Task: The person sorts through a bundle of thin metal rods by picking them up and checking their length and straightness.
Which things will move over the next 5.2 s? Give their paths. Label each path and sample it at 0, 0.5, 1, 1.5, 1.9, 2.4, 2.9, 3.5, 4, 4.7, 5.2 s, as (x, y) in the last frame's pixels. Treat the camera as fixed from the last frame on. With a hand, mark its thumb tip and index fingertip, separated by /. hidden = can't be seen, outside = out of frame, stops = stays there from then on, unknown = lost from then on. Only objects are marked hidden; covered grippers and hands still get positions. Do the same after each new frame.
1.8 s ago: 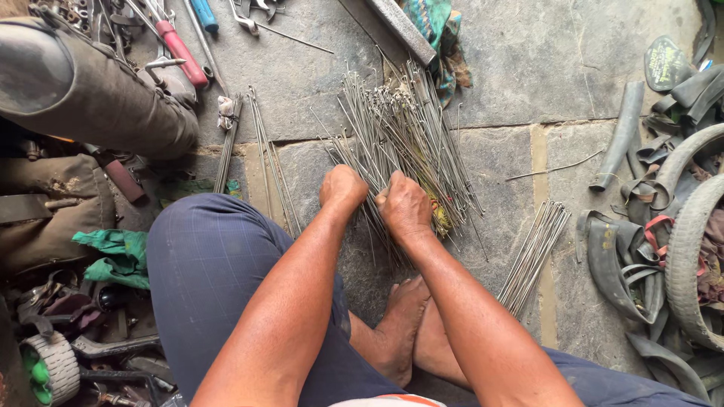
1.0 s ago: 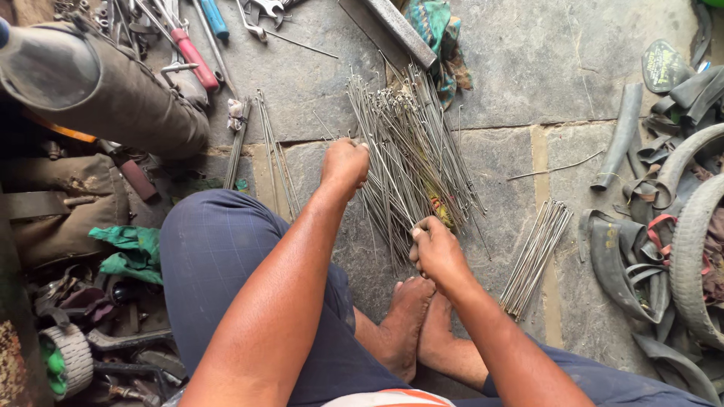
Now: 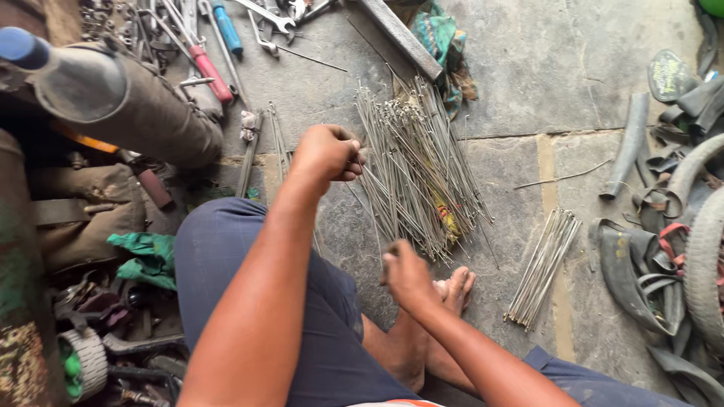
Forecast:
small bunch of thin metal spokes: hidden hidden hidden hidden hidden hidden hidden (379, 206) (369, 207) (365, 195) (367, 193)
single thin metal spoke: (372, 209) (377, 164) (459, 223) (567, 293) hidden hidden hidden hidden hidden hidden hidden
left hand: (357, 145)/(358, 150) (390, 177)/(385, 179) (431, 200)/(433, 191) (377, 164)/(375, 163) (345, 145)/(339, 138) (354, 145)/(354, 136) (354, 150)/(354, 141) (374, 192)/(374, 199) (378, 200)/(382, 205) (366, 185)/(368, 192) (366, 183)/(365, 184)
right hand: (388, 252)/(387, 249) (408, 215)/(395, 214) (496, 257)/(502, 248) (545, 312)/(559, 311) (407, 242)/(421, 233) (424, 276)/(425, 268) (413, 269)/(421, 269) (415, 271)/(422, 271) (380, 275)/(386, 270) (387, 188)/(378, 193) (382, 178)/(380, 174)

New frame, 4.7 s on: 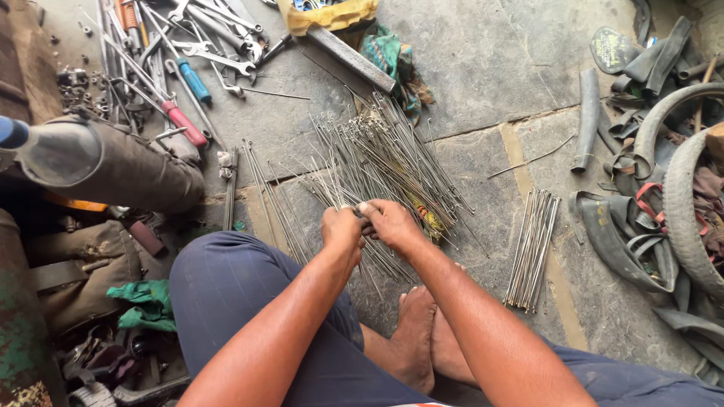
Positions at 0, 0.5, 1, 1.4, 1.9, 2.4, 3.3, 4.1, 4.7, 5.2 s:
small bunch of thin metal spokes: (345, 215) (347, 212) (414, 176) (436, 251) (444, 267) (461, 257) (472, 240) (462, 241) (439, 255) (417, 237)
single thin metal spoke: hidden hidden hidden hidden hidden hidden hidden hidden (491, 239) (447, 214)
left hand: (343, 205)/(348, 211) (345, 203)/(344, 204) (405, 215)/(405, 213) (431, 268)/(444, 244) (429, 276)/(437, 262) (455, 270)/(463, 282) (450, 265)/(457, 273) (454, 264)/(460, 275) (448, 250)/(450, 262) (428, 241)/(427, 248)
right hand: (364, 204)/(356, 211) (357, 196)/(355, 192) (412, 168)/(399, 164) (433, 255)/(427, 245) (443, 274)/(436, 264) (479, 223)/(467, 224) (494, 225)/(512, 204) (498, 211)/(503, 202) (523, 209)/(526, 204) (473, 227)/(462, 224)

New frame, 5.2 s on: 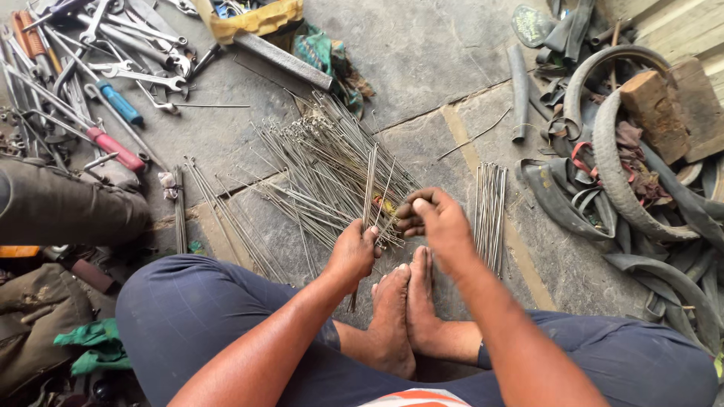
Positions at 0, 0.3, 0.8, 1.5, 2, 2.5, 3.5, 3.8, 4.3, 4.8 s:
small bunch of thin metal spokes: (364, 226) (357, 216) (342, 195) (349, 200) (375, 209) (400, 225) (428, 253) (424, 243) (431, 238) (430, 240)
single thin metal spoke: (385, 198) (373, 186) (440, 161) (421, 103) stops
left hand: (376, 227)/(376, 235) (365, 220)/(364, 225) (346, 199)/(358, 202) (353, 208)/(362, 206) (376, 214)/(388, 214) (395, 253)/(397, 251) (432, 283)/(439, 289) (432, 280)/(424, 289) (430, 271)/(443, 280) (428, 274)/(438, 283)
right hand: (411, 206)/(401, 205) (374, 217)/(373, 221) (441, 147)/(433, 149) (431, 111)/(428, 104) (404, 170)/(394, 169) (402, 221)/(398, 216) (433, 201)/(425, 208) (425, 219)/(415, 216) (432, 225)/(419, 216) (433, 229)/(416, 217)

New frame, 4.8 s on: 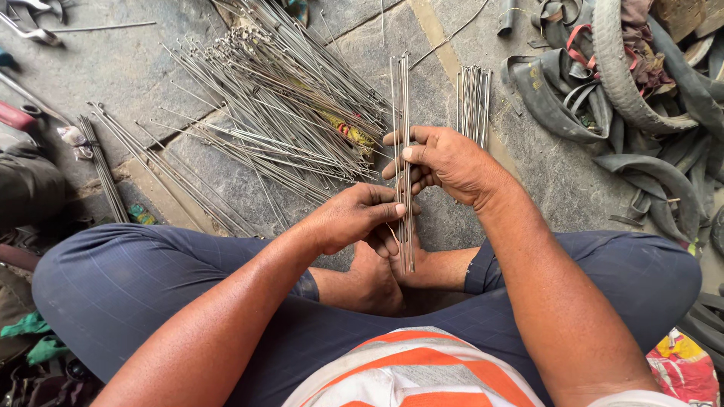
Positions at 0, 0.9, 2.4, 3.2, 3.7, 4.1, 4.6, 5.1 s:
small bunch of thin metal spokes: (404, 166) (404, 159) (410, 161) (409, 151) (408, 149) (395, 143) (406, 146) (421, 154)
left hand: (405, 205)/(417, 213) (403, 204)/(409, 216) (395, 191)/(398, 193) (406, 200)/(406, 199) (404, 201)/(404, 200) (395, 190)/(398, 191) (401, 197)/(401, 197) (408, 206)/(412, 203)
right hand: (406, 153)/(387, 141) (407, 151)/(391, 140) (410, 138)/(402, 136) (416, 132)/(397, 124) (418, 136)/(397, 125) (429, 129)/(416, 125) (428, 124)/(420, 120) (414, 142)/(420, 129)

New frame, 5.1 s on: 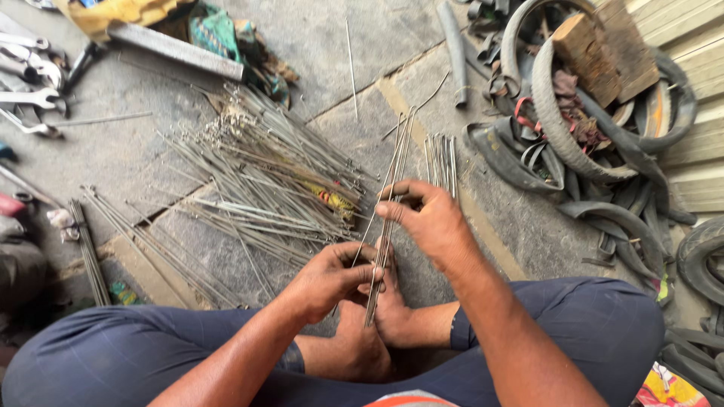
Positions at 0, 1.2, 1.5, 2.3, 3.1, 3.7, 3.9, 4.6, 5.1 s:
small bunch of thin metal spokes: (387, 220) (364, 223) (364, 222) (362, 227) (348, 231) (353, 234) (359, 224) (362, 234) (360, 233)
left hand: (379, 269)/(383, 266) (367, 248)/(377, 244) (368, 248)/(371, 246) (367, 252)/(368, 253) (356, 245)/(358, 243) (357, 246)/(365, 251) (358, 248)/(366, 249) stops
right hand: (379, 210)/(384, 197) (402, 201)/(408, 157) (418, 197)/(414, 175) (421, 198)/(414, 182) (424, 188)/(418, 183) (360, 199)/(360, 193) (359, 200)/(356, 194) (359, 203)/(352, 199) (358, 203)/(347, 197)

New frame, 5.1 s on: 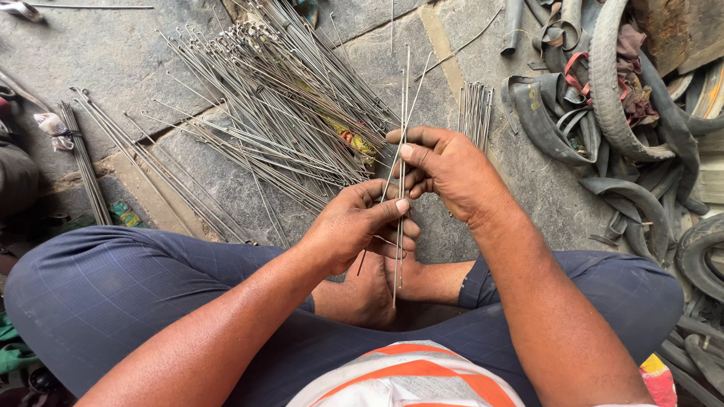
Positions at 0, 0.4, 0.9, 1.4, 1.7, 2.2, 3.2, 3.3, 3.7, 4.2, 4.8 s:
small bunch of thin metal spokes: (400, 181) (350, 131) (354, 134) (349, 135) (350, 133) (346, 133) (343, 130) (344, 131) (344, 129) (344, 131) (341, 142)
left hand: (403, 199)/(408, 202) (369, 163)/(368, 169) (369, 162)/(369, 168) (367, 160)/(368, 166) (367, 160)/(367, 167) (366, 159)/(368, 165) (364, 156)/(364, 163) (363, 156)/(364, 162) (366, 161)/(366, 169) (367, 163)/(367, 171) (362, 169)/(361, 176)
right hand: (404, 148)/(390, 140) (390, 238)/(394, 237) (399, 236)/(389, 251) (400, 239)/(391, 249) (405, 236)/(394, 246) (398, 246)/(388, 244) (401, 242)/(393, 236) (406, 236)/(390, 238) (397, 240)/(409, 236) (397, 237)/(410, 237) (387, 240)/(392, 239)

